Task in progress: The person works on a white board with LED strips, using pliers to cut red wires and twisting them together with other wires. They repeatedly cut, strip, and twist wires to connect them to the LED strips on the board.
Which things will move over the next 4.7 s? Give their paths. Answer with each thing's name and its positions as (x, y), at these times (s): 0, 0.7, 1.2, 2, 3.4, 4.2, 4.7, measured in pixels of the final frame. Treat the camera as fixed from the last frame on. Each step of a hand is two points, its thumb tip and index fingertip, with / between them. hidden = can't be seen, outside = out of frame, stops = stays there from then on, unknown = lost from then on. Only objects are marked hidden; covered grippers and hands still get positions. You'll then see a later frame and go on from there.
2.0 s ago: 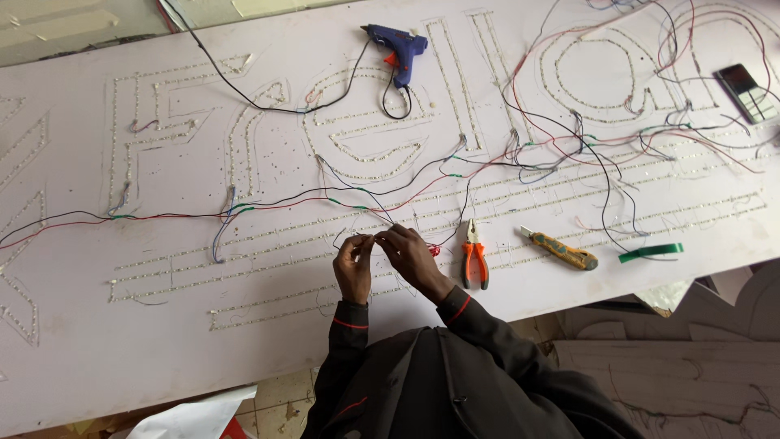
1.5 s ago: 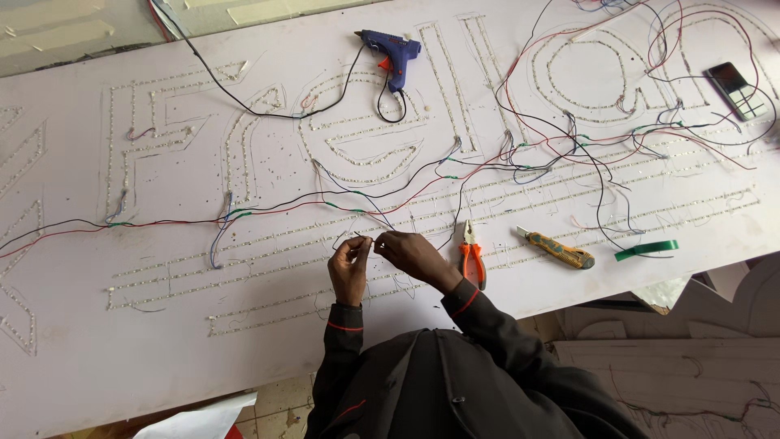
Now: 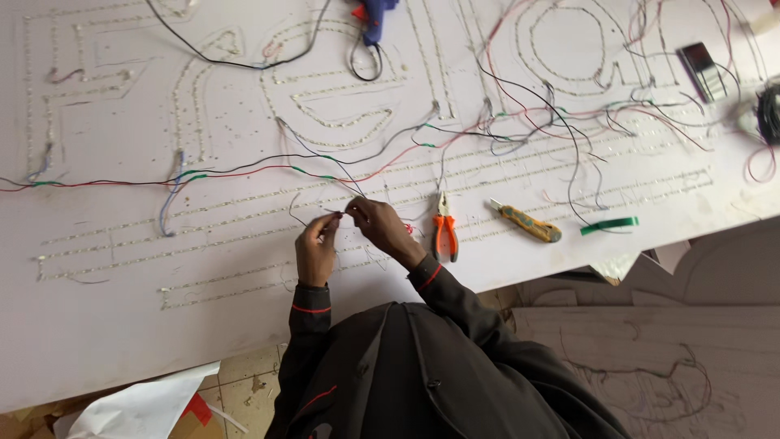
red wire bundle: (408, 228) (393, 230) (390, 236) (377, 266) (435, 286) (431, 275) (433, 278)
left hand: (337, 218)/(338, 214) (325, 230)/(333, 252) (377, 238)/(375, 235) (370, 259)/(372, 245) (428, 282)/(418, 269) (403, 267)/(407, 261) (413, 268)/(422, 264)
right hand: (349, 213)/(348, 210) (408, 239)/(413, 236) (395, 243)/(399, 221) (385, 270)/(391, 260) (431, 285)/(429, 276) (459, 273)/(472, 272) (442, 252)/(447, 240)

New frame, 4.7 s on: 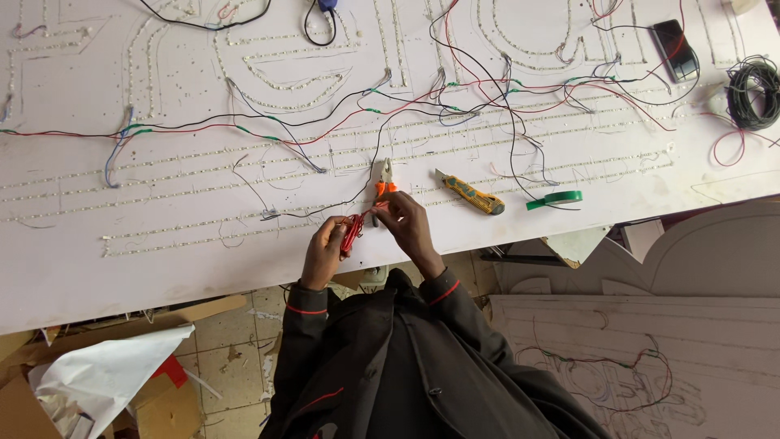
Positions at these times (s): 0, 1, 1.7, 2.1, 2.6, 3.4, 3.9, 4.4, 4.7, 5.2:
red wire bundle: (352, 233) (355, 236) (355, 235) (368, 241) (369, 229) (362, 233) (354, 236) (370, 257) (382, 273) (399, 239)
left hand: (342, 226)/(353, 224) (367, 235)/(351, 224) (345, 232)/(345, 218) (361, 239)/(366, 222) (361, 233)/(361, 214) (349, 236)/(348, 228) (341, 238)/(336, 241) (300, 229)/(315, 253) (227, 222)/(250, 237) (367, 236)/(369, 208)
right hand: (368, 211)/(375, 200) (362, 234)/(368, 224) (370, 235)/(372, 235) (380, 222)/(381, 226) (369, 241)/(373, 251) (405, 223)/(394, 212) (416, 226)/(392, 223) (398, 263)/(393, 269) (430, 290)/(415, 296) (443, 258)/(429, 248)

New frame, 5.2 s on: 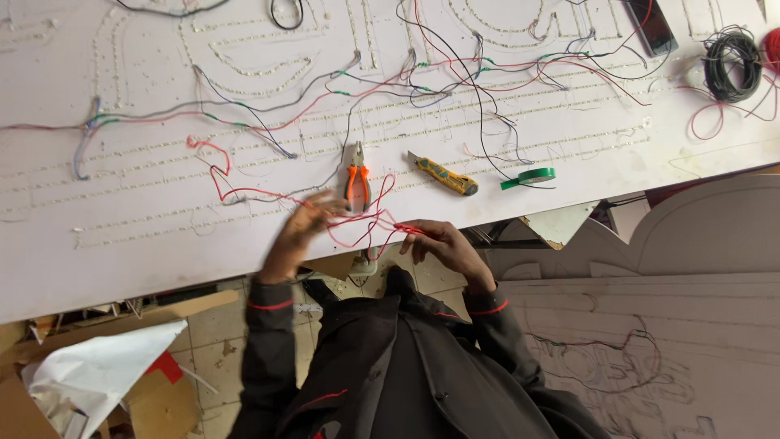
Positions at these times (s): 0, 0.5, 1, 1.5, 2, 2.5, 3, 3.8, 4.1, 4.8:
red wire bundle: (363, 221) (383, 220) (269, 196) (331, 185) (337, 200) (315, 198) (312, 209) (327, 198) (344, 195) (365, 195)
left hand: (327, 218)/(334, 192) (331, 205)/(341, 202) (169, 199)/(170, 189) (294, 181)/(280, 171) (346, 204)/(353, 207) (333, 199)/(327, 200) (339, 202)/(333, 205) (315, 204)/(288, 198) (321, 202)/(334, 206) (364, 219)/(372, 202)
right hand: (408, 238)/(395, 229) (387, 214)/(374, 226) (460, 200)/(461, 224) (390, 212)/(379, 206) (419, 200)/(400, 188) (383, 248)/(376, 261) (391, 203)/(384, 218) (453, 221)/(447, 237) (437, 179)/(426, 184) (374, 236)/(370, 229)

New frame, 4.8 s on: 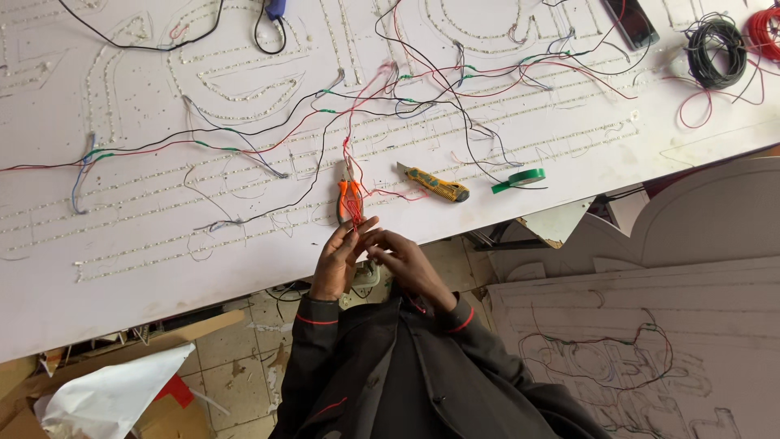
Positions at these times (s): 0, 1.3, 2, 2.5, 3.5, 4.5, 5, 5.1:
red wire bundle: (355, 210) (398, 219) (398, 210) (355, 232) (368, 223) (390, 248) stops
left hand: (356, 233)/(363, 216) (393, 240)/(394, 237) (317, 214)/(327, 225) (135, 269)/(156, 272) (246, 210)/(264, 208) (388, 257)/(390, 250) (384, 243)/(394, 255) (383, 245)/(392, 258)
right hand: (365, 250)/(362, 243) (391, 231)/(388, 248) (453, 214)/(443, 212) (609, 222)/(602, 233) (368, 229)/(370, 223) (390, 250)/(397, 241) (400, 239)/(398, 259) (404, 236)/(403, 258)

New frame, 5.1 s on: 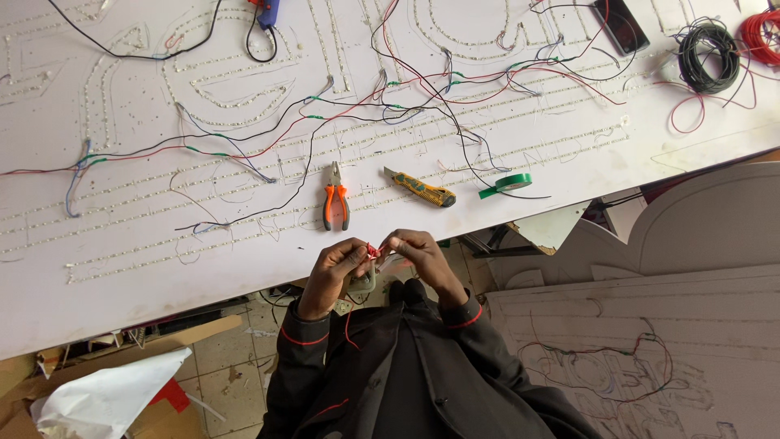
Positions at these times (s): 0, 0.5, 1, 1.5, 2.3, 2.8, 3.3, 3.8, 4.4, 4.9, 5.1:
red wire bundle: (373, 252) (377, 229) (390, 232) (385, 230) (385, 234) (380, 235) (365, 246) (367, 243) (375, 252) (396, 243) (393, 238)
left hand: (364, 248)/(373, 260) (372, 235)/(384, 224) (389, 240)/(388, 233) (379, 236)/(382, 232) (383, 246)/(381, 247) (369, 242)/(381, 240) (367, 255)/(364, 249) (359, 252)/(364, 244) (360, 246)/(369, 250) (391, 249)/(399, 222) (395, 244)/(398, 247)
right hand: (384, 238)/(383, 260) (434, 207)/(434, 211) (382, 254)/(381, 255) (396, 235)/(388, 248) (398, 234)/(398, 249) (389, 236)/(392, 257) (374, 244)/(371, 264) (374, 249)/(373, 268) (381, 258)/(381, 275) (411, 247)/(406, 263) (400, 237)/(410, 263)

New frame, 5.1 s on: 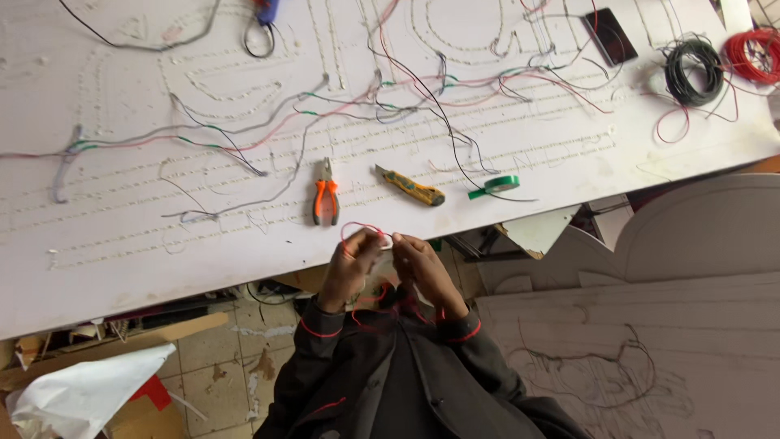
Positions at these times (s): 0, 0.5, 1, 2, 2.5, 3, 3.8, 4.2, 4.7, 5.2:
red wire bundle: (383, 235) (408, 259) (374, 249) (379, 243) (372, 243) (381, 249) (378, 243) (374, 240) (380, 249) (373, 250)
left hand: (385, 242)/(387, 245) (404, 270)/(412, 284) (374, 250)/(370, 250) (377, 245)/(377, 243) (358, 238)/(366, 239) (379, 260)/(369, 264) (369, 260)/(386, 239) (364, 252)/(374, 236) (372, 263)/(383, 235) (366, 255)/(374, 245)
right hand: (389, 234)/(398, 260) (446, 201)/(447, 237) (400, 231)/(405, 255) (389, 246)/(391, 252) (385, 252)/(383, 252) (391, 241)/(392, 240) (368, 254)/(381, 235) (387, 252)/(379, 238) (382, 247)/(374, 242) (386, 252)/(373, 242)

